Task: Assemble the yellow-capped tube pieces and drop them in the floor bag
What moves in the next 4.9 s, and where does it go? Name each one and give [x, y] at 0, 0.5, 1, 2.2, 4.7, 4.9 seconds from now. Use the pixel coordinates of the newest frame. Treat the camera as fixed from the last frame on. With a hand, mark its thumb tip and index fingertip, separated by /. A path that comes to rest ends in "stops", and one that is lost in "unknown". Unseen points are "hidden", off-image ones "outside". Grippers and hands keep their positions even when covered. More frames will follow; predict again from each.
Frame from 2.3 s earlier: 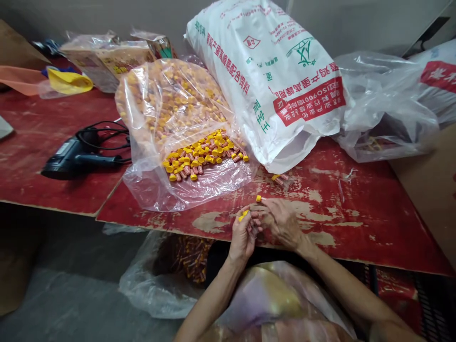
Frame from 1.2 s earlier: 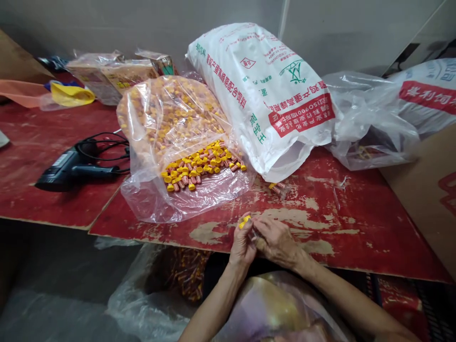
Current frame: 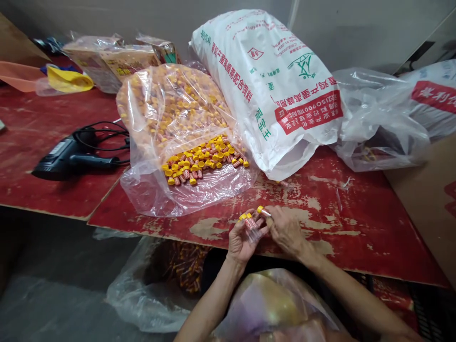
bunch of yellow-capped tubes: [249, 225] [247, 228] [249, 224] [168, 298] hidden hidden
yellow-capped tube: [264, 212] [256, 225] [258, 222] hidden hidden hidden
yellow-capped tube: [284, 183] [280, 187] [282, 210] [156, 304] hidden hidden
yellow-capped tube: hidden hidden hidden hidden [225, 205] [253, 197]
left hand: [247, 219]/[252, 210] [244, 222]/[249, 210] [249, 219]/[254, 209] [166, 287]/[166, 295] [241, 204]/[240, 202] [242, 201]/[237, 198]
right hand: [267, 217]/[263, 211] [283, 188]/[284, 187] [280, 206]/[284, 209] [176, 299]/[179, 300] unknown

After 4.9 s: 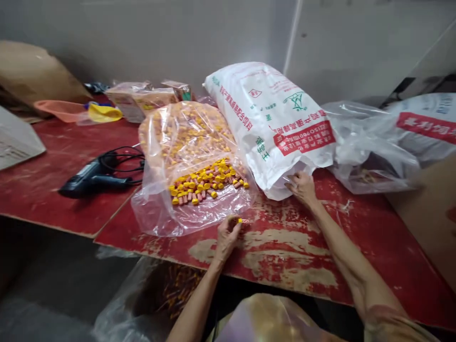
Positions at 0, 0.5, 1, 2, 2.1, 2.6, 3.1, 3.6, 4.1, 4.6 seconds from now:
yellow-capped tube: [243, 220] [256, 227] [267, 236] [272, 223] [280, 201] stops
yellow-capped tube: hidden hidden hidden hidden hidden [241, 212] [264, 226] [272, 236] [270, 223] [278, 207]
clear plastic tube: [289, 180] [280, 225] [272, 241] hidden hidden hidden hidden hidden hidden hidden
left hand: [240, 221]/[236, 218] [253, 232]/[249, 224] [259, 241]/[261, 234] [240, 182]/[245, 180] [238, 183]/[243, 181] [242, 212]/[236, 210] [262, 230]/[259, 225] [264, 236]/[271, 233] [240, 186]/[241, 184] [251, 225]/[247, 221]
right hand: [286, 183]/[287, 178] [278, 229]/[283, 221] [264, 242]/[262, 236] [278, 225]/[272, 219] [284, 210]/[279, 204] [283, 191]/[282, 188] [271, 231]/[266, 226] [272, 235]/[276, 240] [271, 226]/[272, 227] [289, 177]/[284, 175]

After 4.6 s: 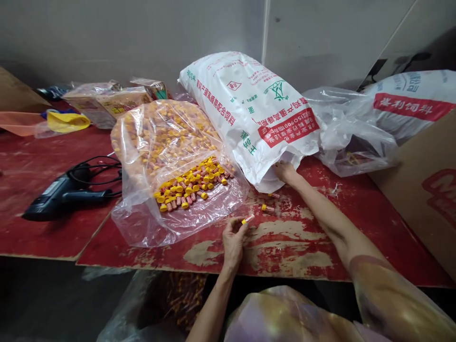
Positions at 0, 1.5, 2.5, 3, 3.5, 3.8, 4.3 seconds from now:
yellow-capped tube: [247, 220] [260, 222] [264, 203] stops
yellow-capped tube: hidden hidden [248, 214] [258, 216] [270, 219] [264, 220] [259, 229]
clear plastic tube: hidden hidden [298, 190] [384, 199] outside [413, 207] [271, 228]
left hand: [246, 222]/[242, 218] [204, 199]/[210, 196] [247, 218]/[239, 211] unknown
right hand: [280, 169]/[275, 167] [262, 225]/[264, 226] [303, 185]/[306, 186] [401, 196]/[398, 192] outside [408, 209]/[399, 201] [265, 231]/[263, 225]

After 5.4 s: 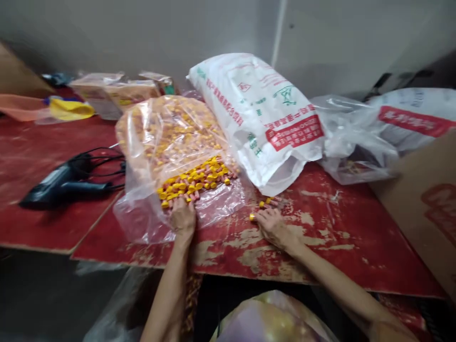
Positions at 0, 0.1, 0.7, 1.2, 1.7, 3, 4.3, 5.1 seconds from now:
yellow-capped tube: [255, 217] [257, 218] [262, 208] stops
yellow-capped tube: hidden hidden hidden [225, 224] [258, 230] [256, 221] [264, 218] [264, 218]
yellow-capped tube: hidden hidden hidden hidden hidden hidden [254, 231] [268, 259]
left hand: [192, 200]/[189, 198] [191, 199]/[189, 198] [192, 202]/[193, 198] [225, 226]/[221, 223] [256, 233]/[252, 228] [194, 188]/[193, 185] [253, 236]/[247, 228] [266, 265]/[262, 254]
right hand: [261, 223]/[257, 221] [262, 220]/[258, 217] [290, 169]/[295, 163] [285, 171]/[290, 164] [271, 234]/[268, 229] [259, 227]/[258, 224] [272, 236]/[264, 229] [273, 265]/[270, 256]

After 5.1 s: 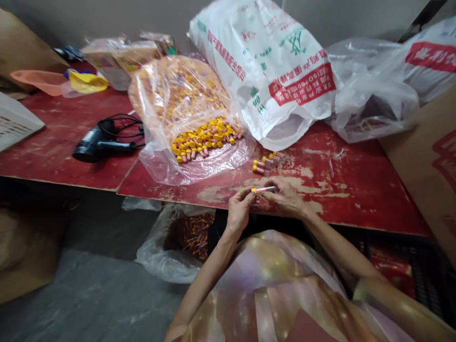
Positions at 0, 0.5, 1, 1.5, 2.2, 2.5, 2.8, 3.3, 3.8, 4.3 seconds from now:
yellow-capped tube: [259, 190] [273, 184] [290, 196] [337, 208] [352, 214] [341, 207] [393, 208] [403, 204] [305, 193] [268, 169]
left hand: [257, 192]/[255, 188] [267, 187]/[263, 185] unknown
right hand: [263, 193]/[262, 189] [269, 191]/[267, 187] [276, 197]/[277, 191] [313, 201]/[311, 195] [323, 203]/[320, 199] [318, 199]/[313, 194] [359, 196]/[349, 193] [374, 197]/[357, 193] [306, 193]/[307, 197] [276, 177]/[273, 171]

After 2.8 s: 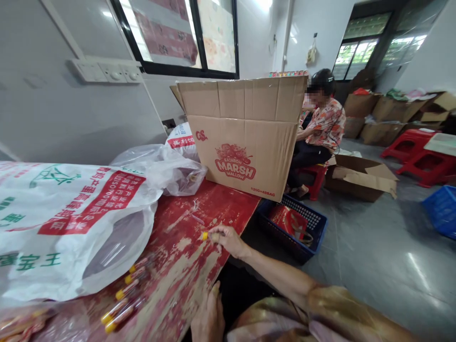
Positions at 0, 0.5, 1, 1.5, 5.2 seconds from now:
yellow-capped tube: [209, 236] [213, 228] [203, 265] [154, 296] [151, 287]
left hand: [213, 300]/[219, 284] [211, 298]/[215, 283] [201, 313]/[203, 292] outside outside
right hand: [208, 236]/[208, 236] [214, 227]/[212, 229] [198, 265]/[203, 264] [156, 296]/[148, 296] outside

